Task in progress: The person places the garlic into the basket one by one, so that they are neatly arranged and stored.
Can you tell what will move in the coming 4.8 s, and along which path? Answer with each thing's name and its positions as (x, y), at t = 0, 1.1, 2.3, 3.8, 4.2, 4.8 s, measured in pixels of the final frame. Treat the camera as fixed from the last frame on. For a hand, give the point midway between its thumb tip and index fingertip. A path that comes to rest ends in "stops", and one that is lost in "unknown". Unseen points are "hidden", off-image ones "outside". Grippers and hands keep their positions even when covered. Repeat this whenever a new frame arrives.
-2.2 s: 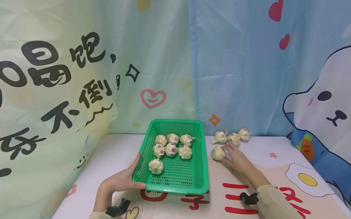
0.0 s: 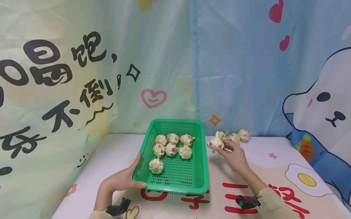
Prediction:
white garlic bulb with purple streaks: (216, 143) (179, 143) (172, 162) stops
right hand: (221, 142) (186, 139) (178, 156) (187, 147) (227, 133) (243, 137)

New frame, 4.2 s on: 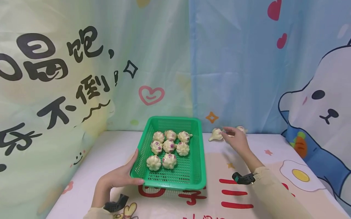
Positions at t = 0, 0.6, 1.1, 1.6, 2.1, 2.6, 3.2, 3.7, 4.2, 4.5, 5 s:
white garlic bulb with purple streaks: (231, 137) (231, 137) (230, 137) (228, 138) (228, 138) (227, 139) (227, 140) (226, 141) (226, 141) (225, 141) (215, 142)
right hand: (224, 130) (240, 134) (239, 133) (236, 134) (234, 134) (231, 136) (231, 137) (230, 138) (231, 138) (230, 138) (220, 140)

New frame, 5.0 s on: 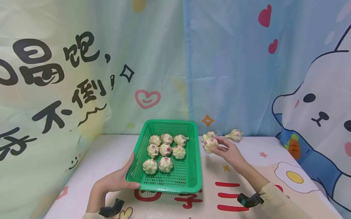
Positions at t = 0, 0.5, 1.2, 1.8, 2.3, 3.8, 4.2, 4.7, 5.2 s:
white garlic bulb with purple streaks: (210, 145) (199, 148) (177, 164) (176, 163) (175, 164) (180, 165) hidden hidden hidden
right hand: (216, 143) (205, 145) (187, 152) (181, 161) (180, 161) (175, 158) (167, 166) (166, 165) (168, 160)

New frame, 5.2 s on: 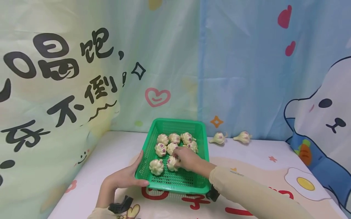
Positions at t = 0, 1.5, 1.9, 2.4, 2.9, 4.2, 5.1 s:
right hand: (177, 159) (163, 161) (164, 159) (168, 151) (213, 129) (225, 137) (224, 138)

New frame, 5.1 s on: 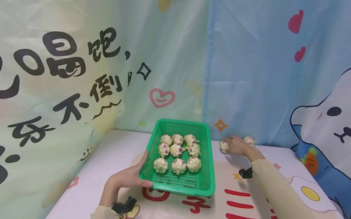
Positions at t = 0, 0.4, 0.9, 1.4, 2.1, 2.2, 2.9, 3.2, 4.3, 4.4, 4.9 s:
white garlic bulb with purple streaks: (225, 147) (226, 149) (228, 151) (229, 150) (225, 142) (223, 143) (197, 149) (187, 152) (168, 173) (167, 174) (164, 176)
right hand: (227, 142) (228, 143) (230, 147) (233, 147) (231, 141) (229, 142) (205, 146) (197, 149) (175, 168) (174, 170) (170, 172)

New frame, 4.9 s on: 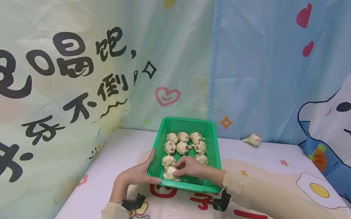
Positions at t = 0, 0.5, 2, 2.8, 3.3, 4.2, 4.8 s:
right hand: (178, 170) (176, 172) (200, 148) (259, 141) (256, 139) unknown

